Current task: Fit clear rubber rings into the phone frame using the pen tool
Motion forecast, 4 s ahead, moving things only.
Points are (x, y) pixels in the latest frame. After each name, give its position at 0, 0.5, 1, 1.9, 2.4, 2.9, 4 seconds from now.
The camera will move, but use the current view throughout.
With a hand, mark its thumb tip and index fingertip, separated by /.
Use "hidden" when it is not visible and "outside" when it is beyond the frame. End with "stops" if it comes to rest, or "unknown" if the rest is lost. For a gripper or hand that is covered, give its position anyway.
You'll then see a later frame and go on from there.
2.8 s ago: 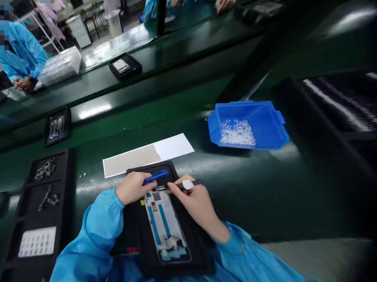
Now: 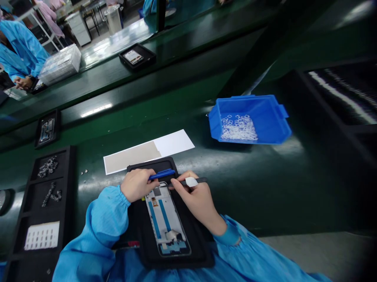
black tray with yellow-tabbed phone frame: (167, 216) (167, 215) (161, 198) (131, 82) stops
blue pen tool: (161, 175) (124, 208) (111, 213) (183, 111) (208, 103) (189, 92) (199, 108)
black tweezers with white wrap: (191, 182) (202, 182) (227, 179) (245, 138) (250, 137) (240, 140) (238, 139)
left hand: (157, 182)/(154, 183) (129, 209)/(127, 192) (129, 203)/(120, 182) (185, 119)/(188, 117) (206, 111)/(207, 111) (194, 102)/(195, 106) (203, 117)/(196, 119)
right hand: (171, 178)/(178, 186) (184, 174)/(180, 173) (212, 163)/(196, 154) (233, 132)/(226, 132) (240, 130)/(231, 129) (233, 134)/(223, 132) (230, 134)/(222, 132)

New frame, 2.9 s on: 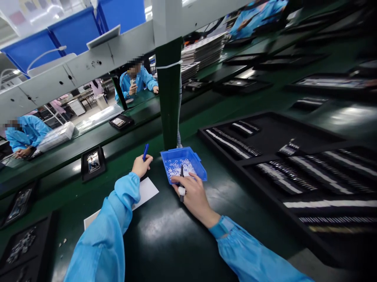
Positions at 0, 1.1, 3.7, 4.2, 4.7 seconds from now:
blue pen tool: (145, 152) (157, 160) hidden hidden hidden
black tweezers with white wrap: (181, 186) (181, 185) hidden hidden (139, 197)
white power bank: (53, 66) (53, 66) (37, 56) outside (82, 198)
left hand: (150, 158)/(153, 160) (162, 167)/(158, 169) (44, 43)/(53, 65) outside/(11, 26) (63, 183)/(95, 175)

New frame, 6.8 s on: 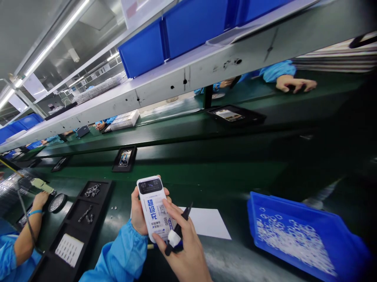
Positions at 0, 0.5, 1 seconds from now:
black tweezers with white wrap: (177, 232) (178, 220) (206, 201)
white power bank: (155, 208) (152, 198) (135, 93)
left hand: (141, 183)/(158, 176) (140, 178)/(153, 174) (146, 106)/(147, 32)
right hand: (159, 228)/(165, 208) (154, 221)/(167, 201) (199, 197)/(199, 183)

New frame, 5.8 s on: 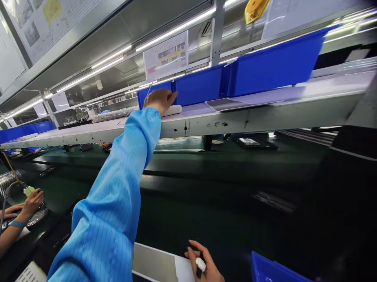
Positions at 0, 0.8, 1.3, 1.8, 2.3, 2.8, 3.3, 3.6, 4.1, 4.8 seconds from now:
blue pen tool: hidden hidden hidden outside (116, 273) (100, 259) (78, 237) (90, 228) (93, 232) (134, 265)
black tweezers with white wrap: hidden hidden (181, 246) (214, 272) outside outside outside outside outside outside
black tray with phone frame: (274, 204) (242, 196) (231, 193) (180, 261) outside outside stops

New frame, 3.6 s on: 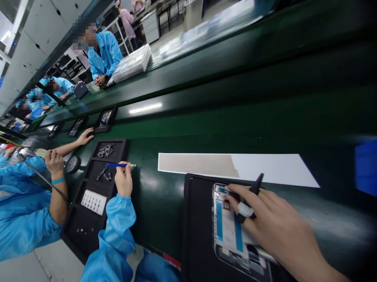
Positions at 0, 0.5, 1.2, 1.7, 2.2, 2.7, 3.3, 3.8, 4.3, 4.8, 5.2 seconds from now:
blue pen tool: (121, 165) (126, 169) (188, 184) (185, 185) (186, 186) (185, 187) (187, 196) (184, 192) (186, 196) (188, 193) (193, 186)
black tweezers with white wrap: (249, 202) (248, 197) (279, 211) (279, 210) (278, 212) (282, 213) (276, 214) (274, 216) (280, 217) (285, 217) (303, 212)
left hand: (128, 164)/(127, 164) (138, 167)/(135, 167) (213, 190)/(198, 185) (209, 190)/(195, 186) (209, 190)/(195, 186) (208, 191)/(194, 187) (210, 197)/(202, 196) (207, 194)/(196, 193) (210, 197)/(201, 196) (211, 197)/(196, 192) (214, 193)/(196, 186)
right hand: (231, 197)/(228, 188) (233, 192)/(225, 184) (242, 199)/(242, 192) (246, 199)/(244, 191) (240, 200)/(243, 192) (245, 198)/(248, 193) (241, 201)/(243, 194) (246, 203)/(243, 195) (242, 202)/(246, 196) (250, 202)/(252, 199) (261, 199)/(266, 197)

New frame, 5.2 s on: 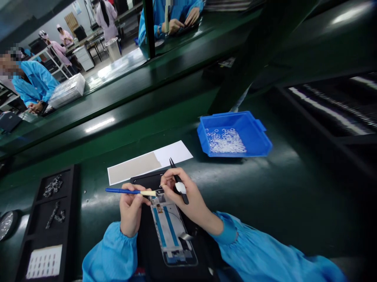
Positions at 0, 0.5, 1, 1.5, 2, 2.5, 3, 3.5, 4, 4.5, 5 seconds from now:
blue pen tool: (131, 192) (132, 194) (143, 193) (148, 188) (151, 188) (162, 187) (153, 196) (141, 185) (143, 192) (162, 211) (159, 213)
black tweezers with white wrap: (179, 183) (237, 141) (179, 186) (177, 188) (176, 188) (177, 188) (174, 191) (174, 189) (174, 189) (174, 190) (198, 186)
left hand: (141, 192)/(133, 190) (143, 192)/(137, 190) (152, 193)/(153, 191) (156, 190)/(158, 187) (159, 190)/(161, 187) (167, 190)/(169, 187) (161, 195)/(163, 193) (150, 186)/(145, 184) (152, 193)/(150, 191) (156, 203)/(161, 194) (151, 201)/(160, 198)
right hand: (163, 183)/(165, 180) (227, 141)/(222, 134) (172, 186)/(167, 185) (176, 188)/(167, 186) (177, 188)/(166, 186) (181, 190)/(167, 187) (174, 190)/(165, 189) (171, 190)/(164, 189) (172, 190)/(164, 188) (171, 189)/(164, 188) (180, 180)/(168, 175)

